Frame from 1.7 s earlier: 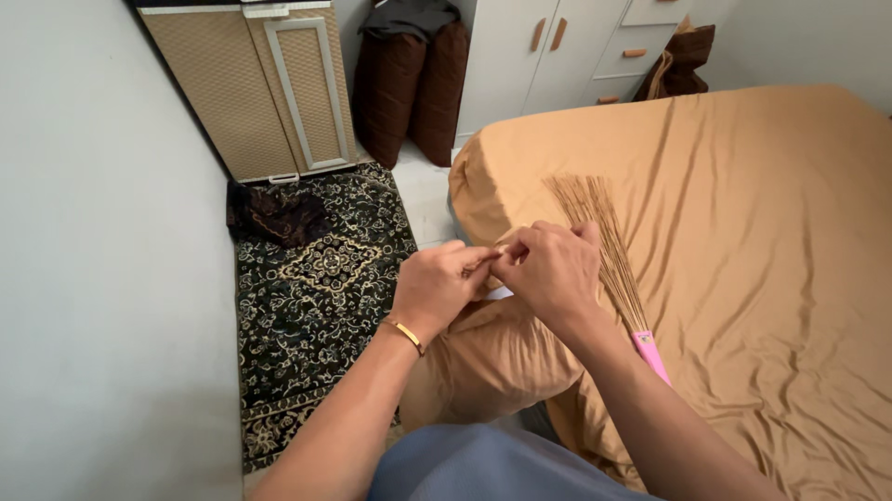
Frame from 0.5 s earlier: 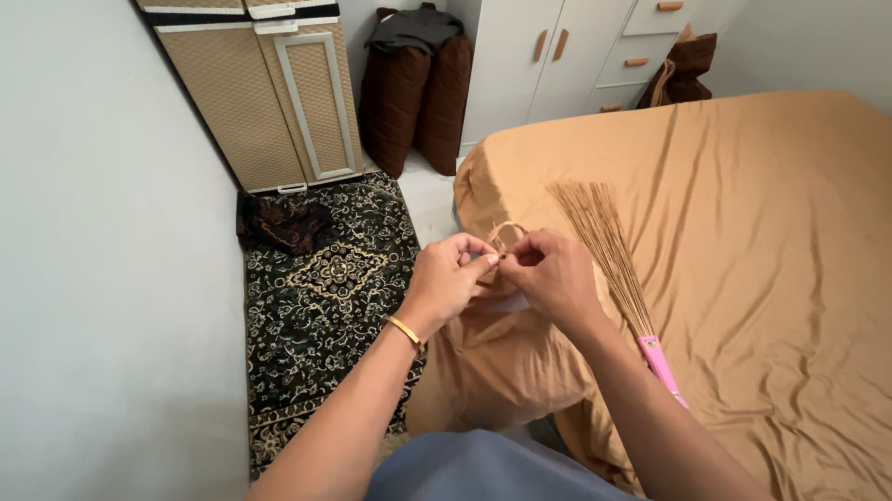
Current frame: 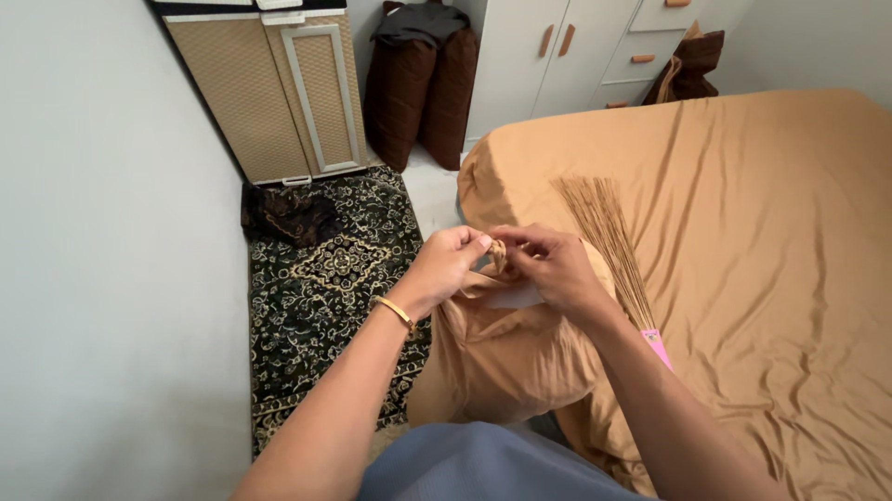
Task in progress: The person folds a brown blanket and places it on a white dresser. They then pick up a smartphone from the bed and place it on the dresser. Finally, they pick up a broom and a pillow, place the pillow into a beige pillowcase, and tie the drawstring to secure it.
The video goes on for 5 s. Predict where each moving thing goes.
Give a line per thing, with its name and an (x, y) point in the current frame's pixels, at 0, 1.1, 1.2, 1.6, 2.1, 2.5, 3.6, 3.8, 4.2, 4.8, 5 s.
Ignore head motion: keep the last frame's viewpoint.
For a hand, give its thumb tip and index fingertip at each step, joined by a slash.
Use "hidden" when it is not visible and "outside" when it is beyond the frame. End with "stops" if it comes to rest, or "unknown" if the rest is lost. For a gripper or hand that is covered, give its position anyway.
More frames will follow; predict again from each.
left hand: (486, 236)/(494, 248) (492, 270)/(491, 259) (494, 270)/(493, 260) (495, 258)/(490, 258) (489, 244)/(492, 253) (482, 239)/(489, 249) (488, 245)/(490, 258) (490, 244)/(490, 253) (485, 238)/(483, 254) (482, 225)/(484, 242) (482, 228)/(484, 246)
right hand: (511, 252)/(498, 237) (502, 275)/(510, 264) (504, 268)/(510, 258) (512, 251)/(510, 254) (515, 253)/(505, 237) (518, 246)/(520, 243) (498, 261)/(505, 254) (506, 260)/(510, 259) (576, 190)/(578, 173) (520, 226)/(534, 202) (499, 242)/(498, 231)

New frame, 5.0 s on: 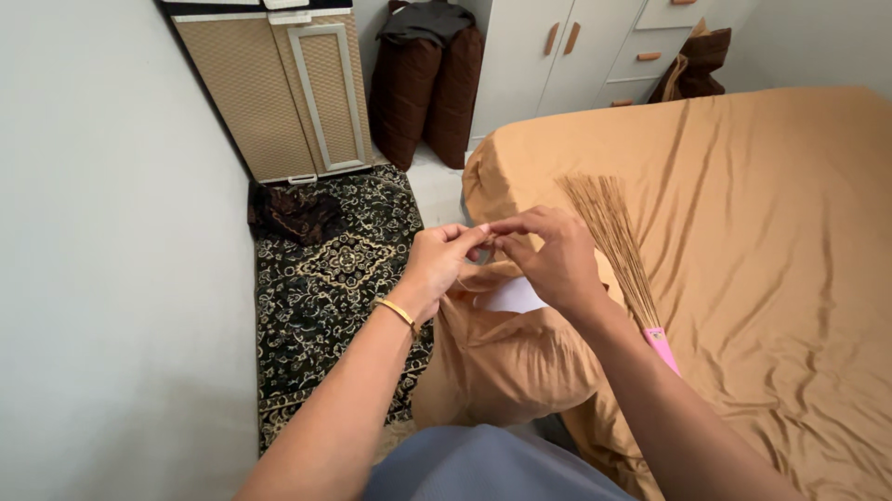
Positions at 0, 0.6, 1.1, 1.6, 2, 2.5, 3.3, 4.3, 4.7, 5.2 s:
left hand: (484, 228)/(486, 246) (482, 237)/(483, 249) (485, 239)/(478, 249) (467, 236)/(469, 250) (458, 230)/(453, 244) (464, 216)/(465, 226) (454, 216)/(458, 229) (480, 232)/(486, 247) (487, 239)/(491, 242) (481, 239)/(496, 242)
right hand: (501, 242)/(499, 231) (488, 254)/(495, 247) (502, 232)/(500, 238) (513, 241)/(509, 251) (546, 205)/(555, 222) (489, 254)/(498, 244) (515, 253)/(509, 258) (522, 238)/(521, 235) (512, 239)/(506, 236) (520, 246)/(507, 242)

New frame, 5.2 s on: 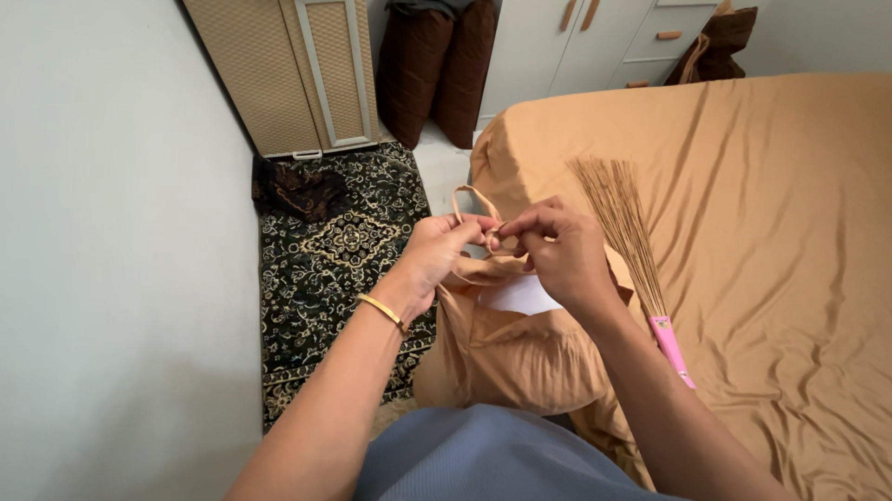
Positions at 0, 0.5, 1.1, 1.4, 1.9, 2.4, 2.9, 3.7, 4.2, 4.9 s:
left hand: (480, 226)/(495, 229) (487, 239)/(490, 236) (487, 224)/(487, 234) (494, 223)/(480, 213) (485, 212)/(491, 219) (480, 203)/(487, 228) (456, 199)/(461, 230) (471, 212)/(495, 200) (468, 205)/(478, 207) (474, 210)/(482, 216)
right hand: (520, 234)/(507, 229) (503, 243)/(503, 227) (505, 245)/(512, 238) (512, 235)/(512, 229) (526, 223)/(521, 205) (501, 229)/(508, 235) (693, 139)/(642, 133) (495, 213)/(482, 221) (528, 208)/(527, 194) (533, 212)/(525, 186)

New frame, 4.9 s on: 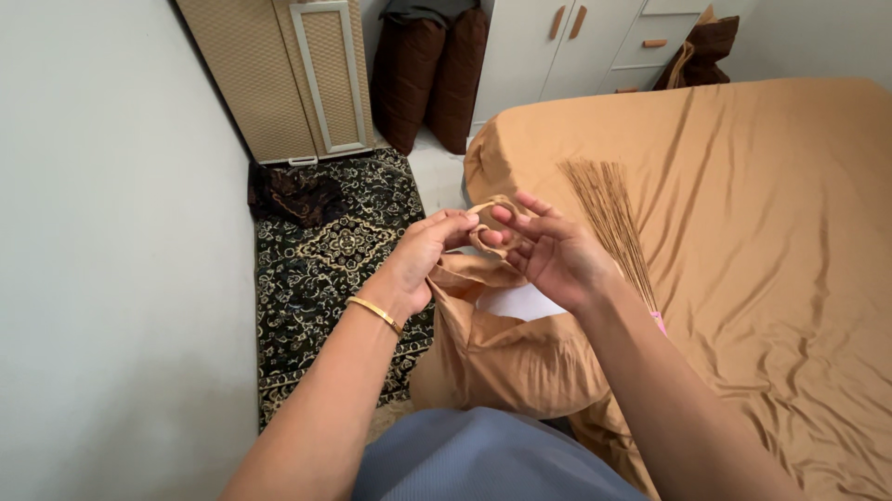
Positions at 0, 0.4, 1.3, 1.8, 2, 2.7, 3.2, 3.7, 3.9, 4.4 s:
left hand: (469, 217)/(477, 222) (466, 218)/(479, 218) (454, 222)/(477, 215) (454, 224)/(485, 212) (463, 231)/(486, 229) (489, 239)/(481, 240) (463, 228)/(470, 234) (499, 223)/(506, 226) (500, 221)/(505, 238) (499, 223)/(502, 243)
right hand: (526, 218)/(519, 194) (482, 255)/(505, 226) (536, 228)/(528, 227) (491, 250)/(481, 261) (507, 234)/(493, 242) (520, 245)/(529, 229) (551, 235)/(533, 234) (508, 240)/(501, 258) (510, 239)/(497, 258) (518, 238)/(513, 235)

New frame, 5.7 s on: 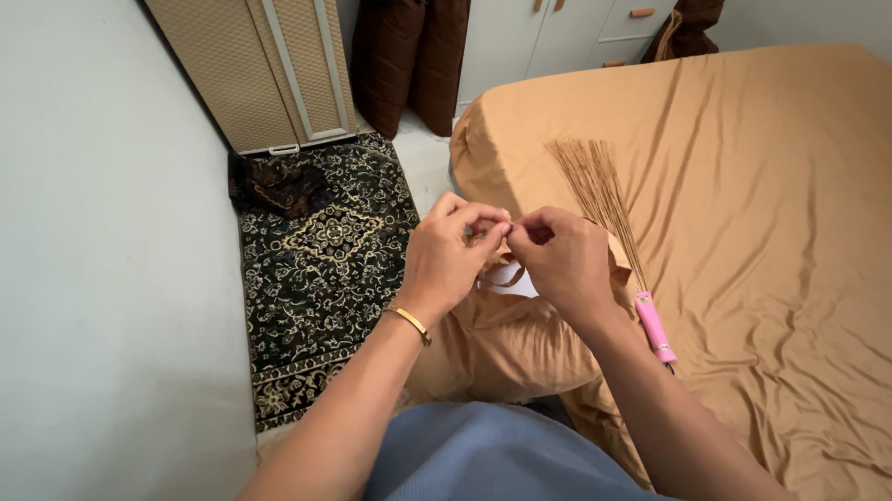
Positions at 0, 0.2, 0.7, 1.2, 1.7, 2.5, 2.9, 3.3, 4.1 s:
bolster pillow in beige drawstring pillowcase: (502, 342) (500, 340) (498, 340) (504, 343) (506, 344) (512, 343) (523, 349) (510, 339) (510, 328)
left hand: (504, 228)/(501, 220) (501, 240)/(502, 232) (502, 249)/(497, 241) (505, 255)/(492, 242) (504, 244)/(491, 239) (504, 243)/(491, 244) (503, 226)/(500, 220) (504, 215)/(505, 216) (502, 205)/(502, 187)
right hand: (516, 226)/(524, 226) (515, 237)/(526, 232) (512, 243)/(523, 244) (509, 245)/(519, 246) (513, 242)/(516, 249) (516, 238)/(516, 248) (521, 221)/(521, 229) (526, 220)/(531, 225) (550, 217)/(553, 223)

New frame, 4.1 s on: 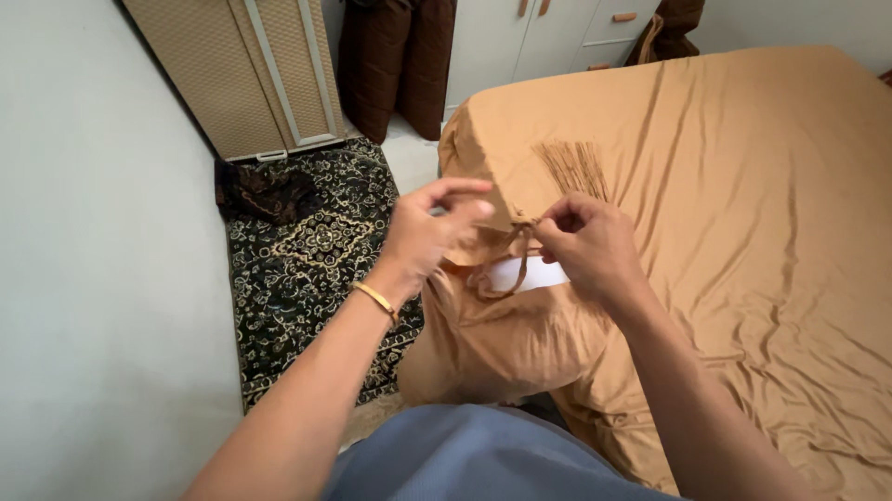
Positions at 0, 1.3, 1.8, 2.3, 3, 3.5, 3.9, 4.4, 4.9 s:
bolster pillow in beige drawstring pillowcase: (502, 331) (493, 338) (471, 319) (501, 332) (484, 302) (475, 260) (465, 303) (458, 299) (456, 306)
left hand: (489, 210)/(488, 193) (422, 159)/(432, 211) (296, 164)/(362, 219) (427, 193)/(440, 210) (467, 251)/(444, 245) (406, 188)/(403, 180) (394, 235)/(380, 238) (461, 260)/(432, 207) (458, 256)/(439, 240)
right hand: (536, 220)/(539, 226) (514, 226)/(502, 231) (636, 162)/(634, 180) (531, 186)/(519, 204) (561, 230)/(570, 234) (642, 173)/(632, 184) (562, 259)/(578, 240) (556, 210)/(549, 221) (518, 222)/(526, 234)

